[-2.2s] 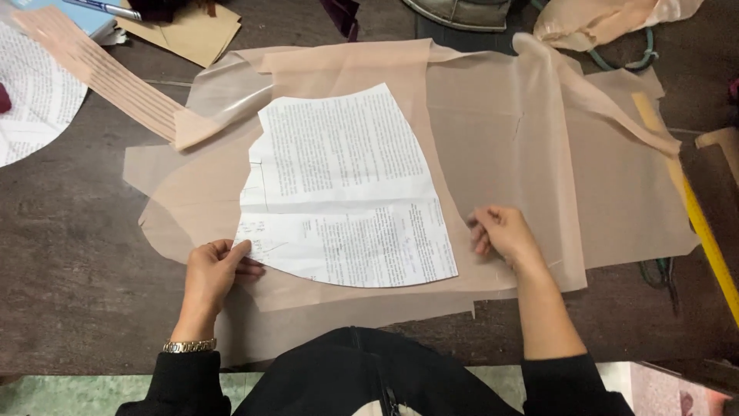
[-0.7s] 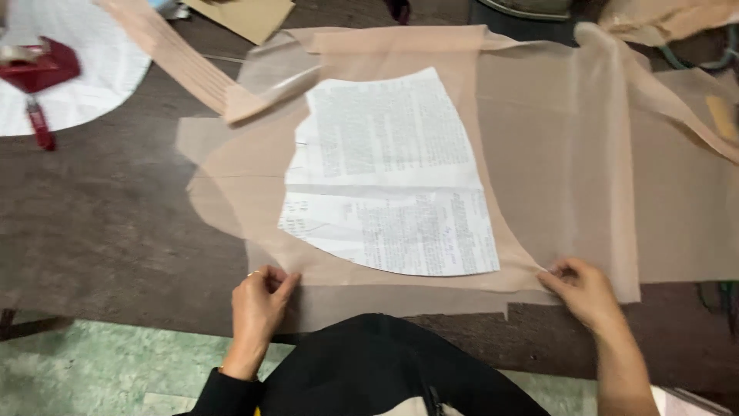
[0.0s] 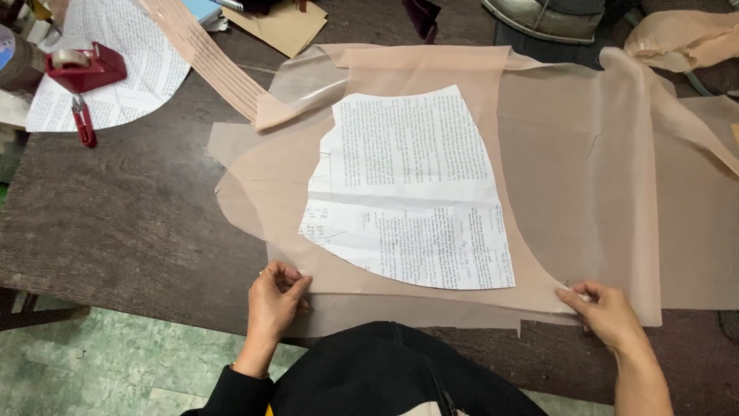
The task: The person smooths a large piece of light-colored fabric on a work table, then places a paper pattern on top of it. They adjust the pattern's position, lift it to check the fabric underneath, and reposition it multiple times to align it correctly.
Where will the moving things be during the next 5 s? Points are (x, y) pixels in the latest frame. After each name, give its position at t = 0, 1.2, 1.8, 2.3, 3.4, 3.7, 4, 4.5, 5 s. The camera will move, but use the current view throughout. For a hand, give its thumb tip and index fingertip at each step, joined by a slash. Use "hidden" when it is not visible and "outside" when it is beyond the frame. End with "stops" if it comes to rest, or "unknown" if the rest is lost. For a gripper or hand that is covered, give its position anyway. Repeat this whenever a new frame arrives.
left hand: (309, 278)/(296, 283) (299, 248)/(290, 246) (295, 227)/(291, 221) (294, 226)/(292, 222) (307, 226)/(303, 227) stops
right hand: (558, 293)/(567, 302) (574, 272)/(583, 273) (527, 277)/(532, 277) (515, 275)/(523, 274) (514, 280)/(520, 281) (515, 283)/(521, 284) stops

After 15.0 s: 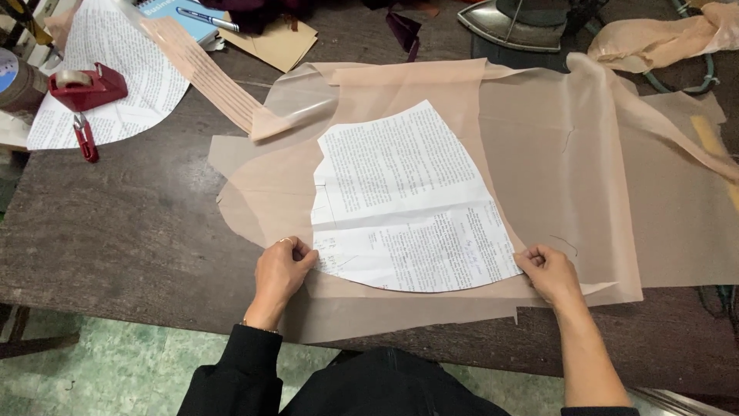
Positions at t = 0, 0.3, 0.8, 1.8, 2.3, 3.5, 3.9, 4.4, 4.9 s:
white printed paper pattern: (409, 201) (409, 202) (411, 205) (405, 213) (404, 218) (410, 204) (410, 206) (271, 215) (132, 227)
pleated peach fabric strip: (211, 81) (211, 81) (211, 81) (209, 74) outside outside stops
left hand: (316, 256)/(307, 262) (315, 256)/(307, 262) (316, 256)/(308, 261) (239, 113)/(215, 118) outside (306, 234)/(307, 233) (321, 226)/(321, 237) (148, 211)/(145, 210) (67, 308)/(50, 313)
right hand: (515, 260)/(522, 263) (516, 259)/(523, 262) (516, 258)/(524, 264) (513, 259)/(521, 270) (511, 259)/(520, 273) (514, 261)/(522, 267) (513, 262)/(522, 267) (531, 254)/(539, 262) (532, 257)/(539, 260)

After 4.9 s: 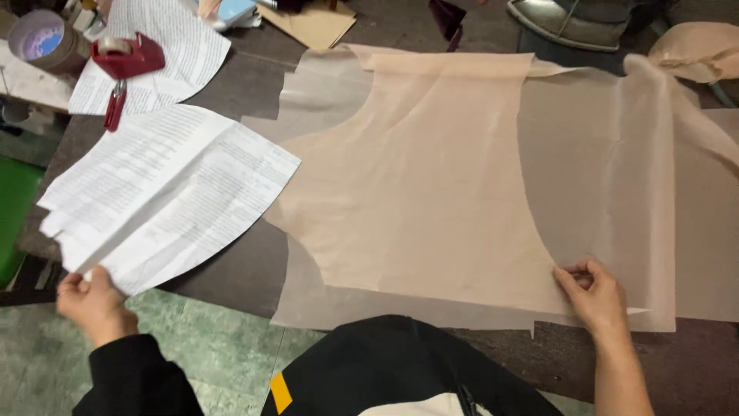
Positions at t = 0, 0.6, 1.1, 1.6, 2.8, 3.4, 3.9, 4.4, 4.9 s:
white printed paper pattern: (162, 196) (178, 190) (161, 186) stops
large sheer peach fabric: (514, 191) (514, 191) (512, 197) (530, 204) (513, 139) stops
left hand: (98, 268)/(83, 271) (175, 237)/(147, 229) (311, 189)/(308, 167) (315, 114)/(300, 99) (302, 77)/(290, 64) (240, 225)/(244, 198) (275, 161)/(255, 151) (294, 143)/(279, 144) (273, 151)/(261, 151)
right hand: (556, 271)/(564, 276) (617, 266)/(617, 255) (661, 230)/(660, 226) (637, 140)/(645, 124) (608, 102)/(611, 106) (615, 248)/(626, 230) (599, 231)/(605, 228) (571, 239)/(582, 236) (582, 232)/(589, 230)

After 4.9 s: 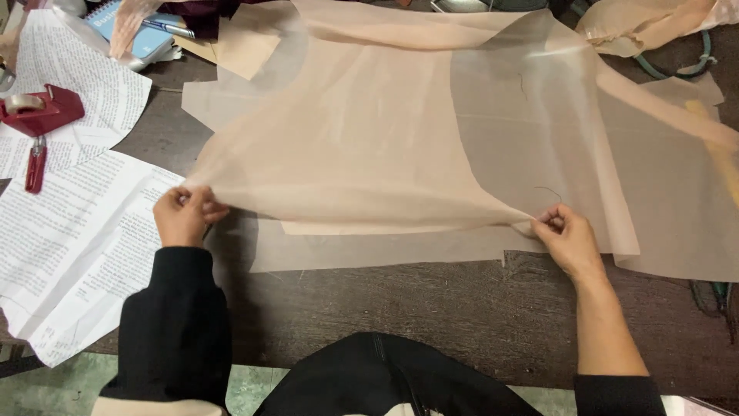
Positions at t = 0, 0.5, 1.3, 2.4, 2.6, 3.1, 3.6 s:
left hand: (210, 192)/(198, 193) (217, 208)/(197, 208) (268, 243)/(265, 229) (278, 256)/(267, 248) (278, 257)/(268, 249) (278, 257)/(263, 249) (69, 319)/(26, 363)
right hand: (530, 226)/(537, 222) (514, 235)/(528, 227) (522, 238)/(529, 245) (512, 248)/(525, 253) (513, 250)/(526, 255) (514, 250)/(536, 242) (539, 221)/(545, 225)

